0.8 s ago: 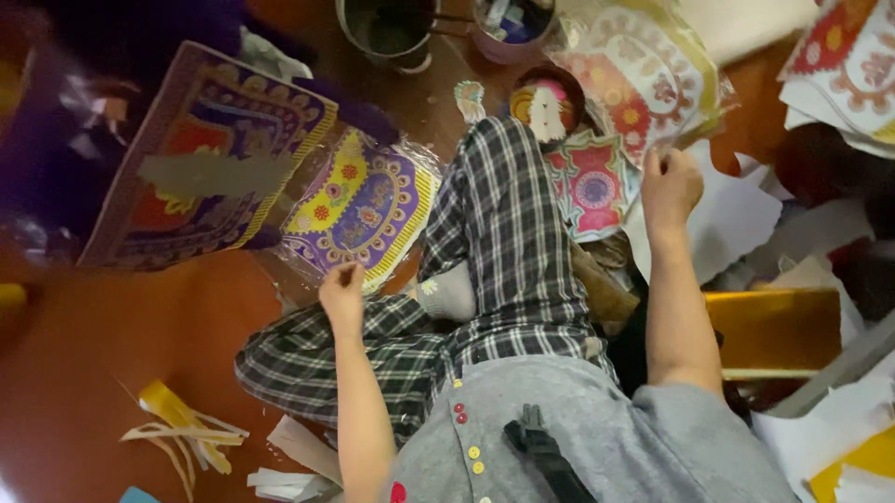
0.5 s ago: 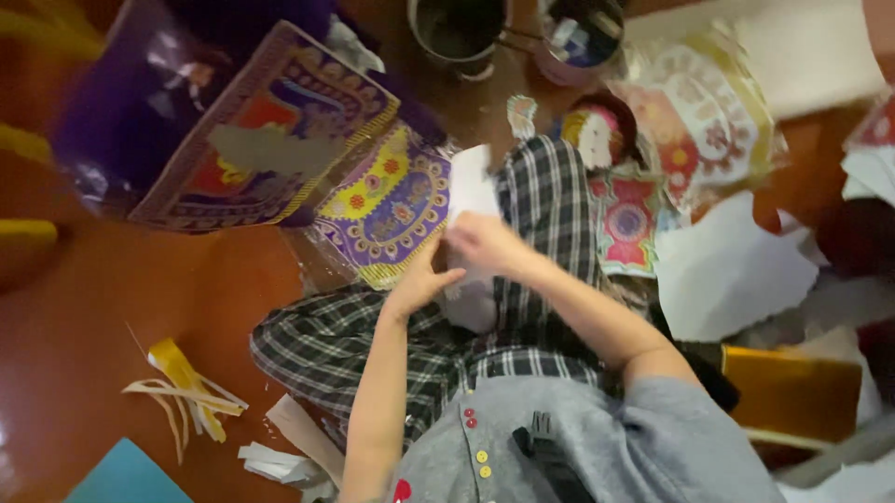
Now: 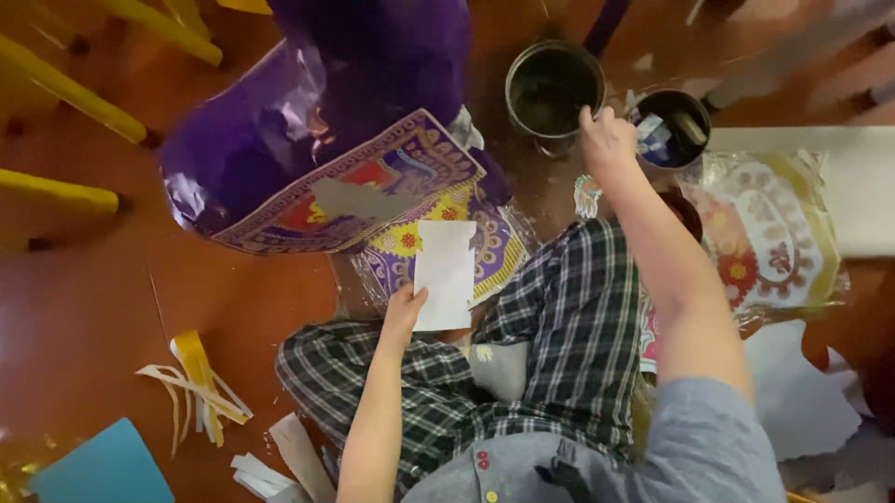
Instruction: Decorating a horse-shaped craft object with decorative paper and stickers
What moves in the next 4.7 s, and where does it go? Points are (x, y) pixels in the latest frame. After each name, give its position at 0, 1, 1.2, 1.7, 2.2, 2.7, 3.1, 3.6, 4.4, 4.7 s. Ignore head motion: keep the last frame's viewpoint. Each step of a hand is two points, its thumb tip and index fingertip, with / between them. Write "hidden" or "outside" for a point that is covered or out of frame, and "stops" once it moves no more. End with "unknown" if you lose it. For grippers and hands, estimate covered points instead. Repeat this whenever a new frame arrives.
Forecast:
red patterned paper cutout with white back: (445, 274) (429, 261) (426, 258) (414, 267) (423, 251) (421, 258) (425, 251) (421, 256) stops
thin dark glue brush: (593, 115) (548, 192) (562, 300) (401, 270) (433, 331) (459, 336) (448, 284) (454, 283) (432, 242) (441, 245)
left hand: (430, 288)/(426, 300) (416, 281)/(413, 280) (414, 278)/(413, 275) (419, 295)/(413, 292) (411, 276)/(417, 278) (406, 274)/(414, 277) (419, 279)/(418, 282) (416, 278)/(414, 282) stops
right hand: (591, 131)/(581, 110) (552, 222)/(554, 204) (554, 286)/(552, 278) (446, 304)/(425, 277) (483, 376)/(464, 347) (497, 380)/(485, 347) (480, 328)/(468, 298) (489, 333)/(474, 303) (464, 289)/(453, 262) (474, 290)/(461, 266)

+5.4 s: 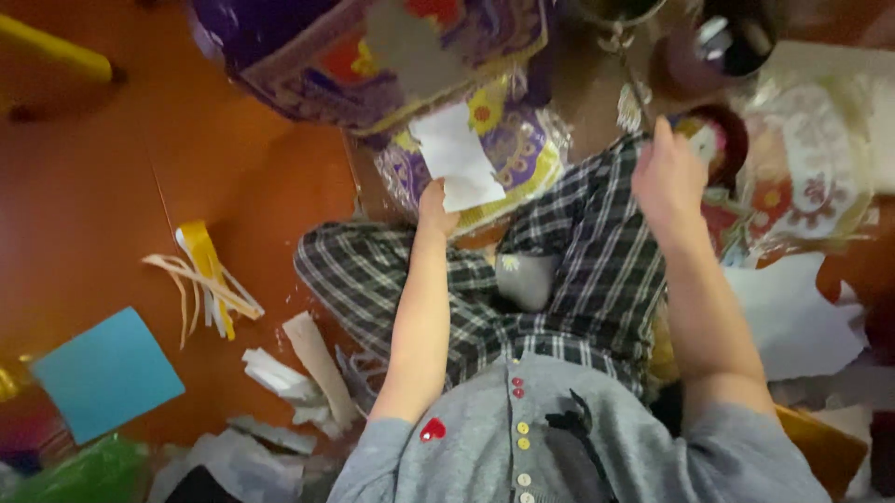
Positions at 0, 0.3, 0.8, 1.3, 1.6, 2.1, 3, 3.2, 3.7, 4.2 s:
red patterned paper cutout with white back: (456, 156) (465, 185) (459, 221) outside outside outside outside outside outside outside
thin dark glue brush: (633, 87) (648, 49) (648, 49) hidden hidden hidden hidden hidden hidden hidden
left hand: (453, 191)/(443, 184) (458, 199)/(451, 191) (387, 222)/(365, 198) outside outside outside outside outside (331, 58)/outside (214, 184)/(143, 157)
right hand: (643, 150)/(654, 128) (559, 111)/(556, 101) (445, 208)/(439, 196) outside outside outside outside outside (372, 23)/outside (537, 104)/(527, 99)

